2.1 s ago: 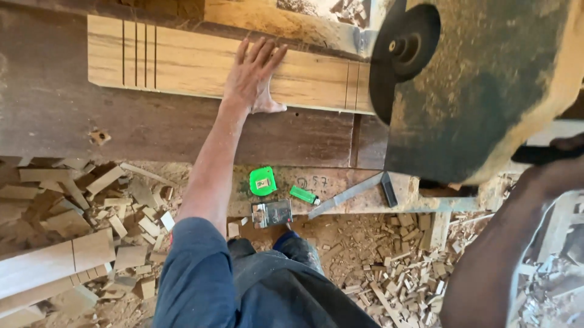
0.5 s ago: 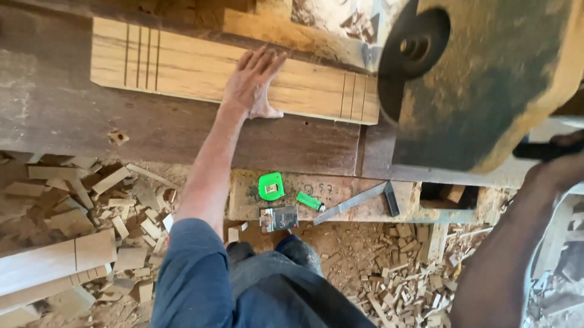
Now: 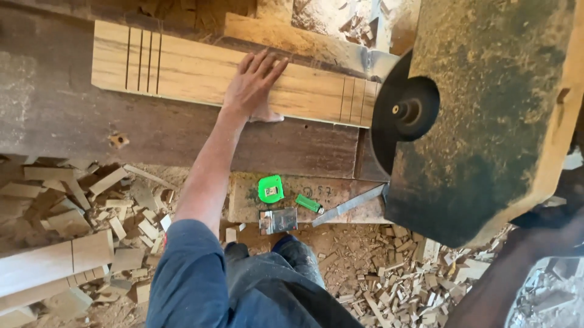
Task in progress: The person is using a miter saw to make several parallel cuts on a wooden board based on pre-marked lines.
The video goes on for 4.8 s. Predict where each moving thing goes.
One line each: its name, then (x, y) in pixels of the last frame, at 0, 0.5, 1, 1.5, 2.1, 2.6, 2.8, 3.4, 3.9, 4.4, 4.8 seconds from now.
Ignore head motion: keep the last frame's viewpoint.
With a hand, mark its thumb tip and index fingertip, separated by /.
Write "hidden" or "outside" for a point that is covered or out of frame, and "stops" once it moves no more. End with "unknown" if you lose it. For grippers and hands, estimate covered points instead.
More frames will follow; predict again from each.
wooden board with dark grain and grooves at both ends: (237, 77) (232, 79) (247, 83) (246, 80) (247, 81) (249, 80) (259, 74) (256, 73) (256, 71) (258, 75) (268, 76)
miter saw head with dusty blade guard: (479, 123) (476, 69) (480, 36) (477, 96) (476, 106) (479, 93) (480, 88) (483, 71) (480, 110) (487, 37) (485, 9)
left hand: (280, 116)/(286, 59) (277, 122)/(284, 59) (289, 120)/(292, 59) (284, 121)/(291, 61) (277, 118)/(293, 63) (291, 119)/(302, 60) (296, 120)/(307, 56) (295, 115)/(303, 55) (299, 116)/(306, 54) (293, 106)/(307, 54) (309, 117)/(318, 55)
right hand: (583, 201)/(564, 196) outside/(571, 150) outside/(568, 127) outside/(576, 165) outside/(574, 183) unknown

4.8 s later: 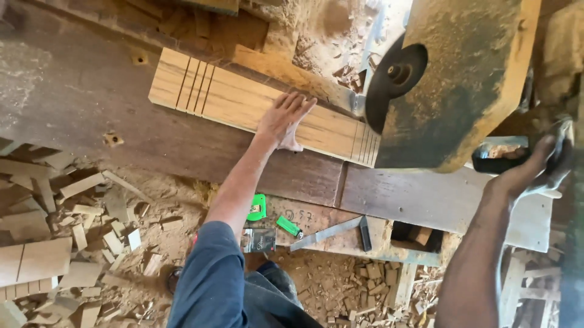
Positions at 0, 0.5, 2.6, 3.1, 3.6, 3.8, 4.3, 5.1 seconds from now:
wooden board with dark grain and grooves at both ends: (269, 111) (269, 111) (268, 135) (270, 110) (271, 108) (272, 108) (271, 110) (266, 103)
miter saw head with dusty blade guard: (452, 87) (452, 141) hidden hidden (454, 153) (454, 165) (452, 110) (457, 150)
left hand: (301, 152)/(315, 100) (291, 140)/(313, 102) (304, 175)/(318, 131) (295, 153)/(308, 105) (298, 149)/(311, 98) (299, 148)/(312, 97) (298, 149)/(311, 97) (296, 144)/(306, 92)
right hand: (548, 139)/(568, 140) (542, 213)/(554, 210) unknown

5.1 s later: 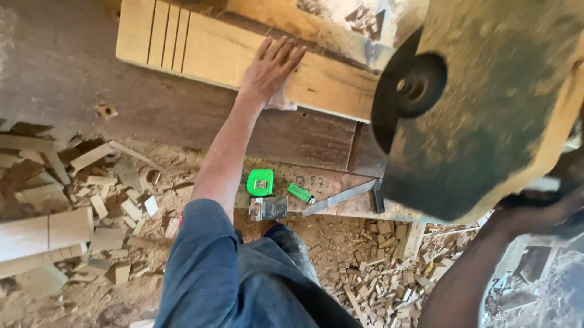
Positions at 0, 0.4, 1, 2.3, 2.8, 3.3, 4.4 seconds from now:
wooden board with dark grain and grooves at both ends: (260, 64) (259, 65) (254, 66) (249, 63) (246, 58) (245, 55) (266, 59)
miter saw head with dusty blade guard: (484, 109) (481, 122) (491, 28) (485, 96) (490, 90) (494, 84) hidden
left hand: (297, 110)/(305, 47) (295, 110)/(305, 49) (291, 112)/(303, 49) (283, 108)/(295, 48) (287, 104)/(295, 38) (286, 104)/(295, 38) (284, 101)/(290, 35)
right hand: (581, 187)/(561, 202) (581, 207)/(582, 205) (576, 127)/(560, 140) (582, 174)/(555, 190) unknown

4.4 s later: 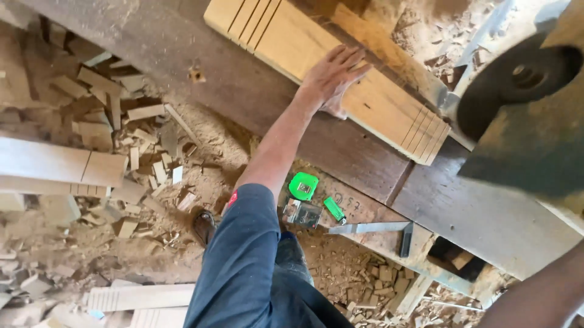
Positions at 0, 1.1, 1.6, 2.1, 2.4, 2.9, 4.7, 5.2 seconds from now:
wooden board with dark grain and grooves at both ends: (330, 77) (183, 290) (172, 305) (172, 305) (172, 305) (172, 305) hidden hidden
pale wooden board with a single groove at one end: (46, 160) (46, 160) (46, 160) (55, 178) (94, 212) (187, 216) (356, 76) (356, 77)
miter saw head with dusty blade guard: hidden hidden hidden hidden hidden hidden (524, 131) (527, 162)
left hand: (343, 119)/(371, 62) (156, 324)/outside (148, 219)/(152, 221) (127, 199)/(130, 202) (191, 249)/(189, 252) (171, 193)/(176, 186) (361, 115)/(392, 66) (364, 117)/(392, 67)

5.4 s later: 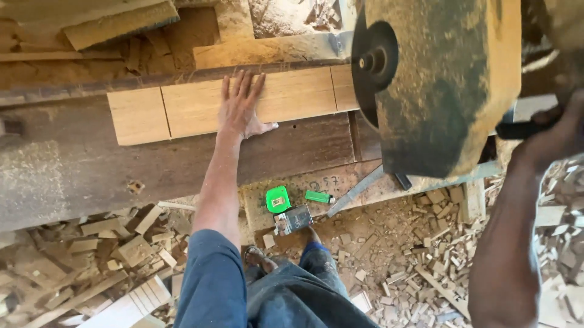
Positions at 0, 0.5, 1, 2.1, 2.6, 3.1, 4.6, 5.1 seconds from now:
pale wooden board with a single groove at one end: (245, 102) (241, 105) (245, 106) (247, 100) (250, 103) (247, 104) (242, 108) (230, 106)
miter saw head with dusty blade guard: (438, 68) (438, 72) (418, 4) (439, 78) (425, 13) (426, 24) hidden (439, 14)
left hand: (278, 128)/(264, 74) (277, 129)/(264, 76) (280, 130)/(272, 74) (286, 126)/(274, 73) (288, 128)/(276, 74) (280, 128)/(271, 73) (281, 128)/(269, 79) (271, 131)/(255, 77)
right hand: (578, 92)/(558, 100) (582, 103)/outside outside/(543, 23) (580, 122)/outside (575, 11)/outside (572, 11)/outside unknown

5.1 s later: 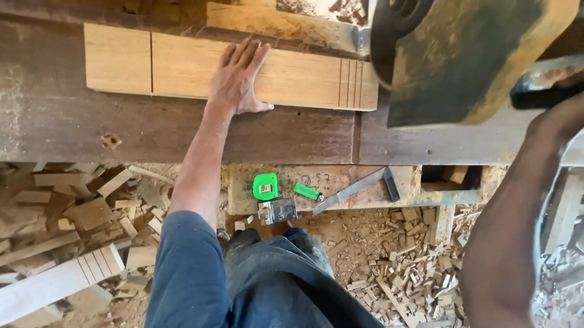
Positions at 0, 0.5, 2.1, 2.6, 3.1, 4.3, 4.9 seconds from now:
pale wooden board with a single groove at one end: (233, 72) (225, 71) (242, 123) (256, 63) (257, 61) (261, 67) (263, 65)
miter saw head with dusty blade guard: (470, 27) (481, 93) hidden hidden (479, 56) outside (475, 57)
left hand: (271, 110)/(268, 45) (272, 110)/(268, 46) (249, 138)/(274, 100) (291, 104)/(298, 50) (291, 101)/(291, 41) (299, 104)/(297, 45) (300, 103)/(296, 42)
right hand: outside/(583, 101) outside/(575, 184) unknown

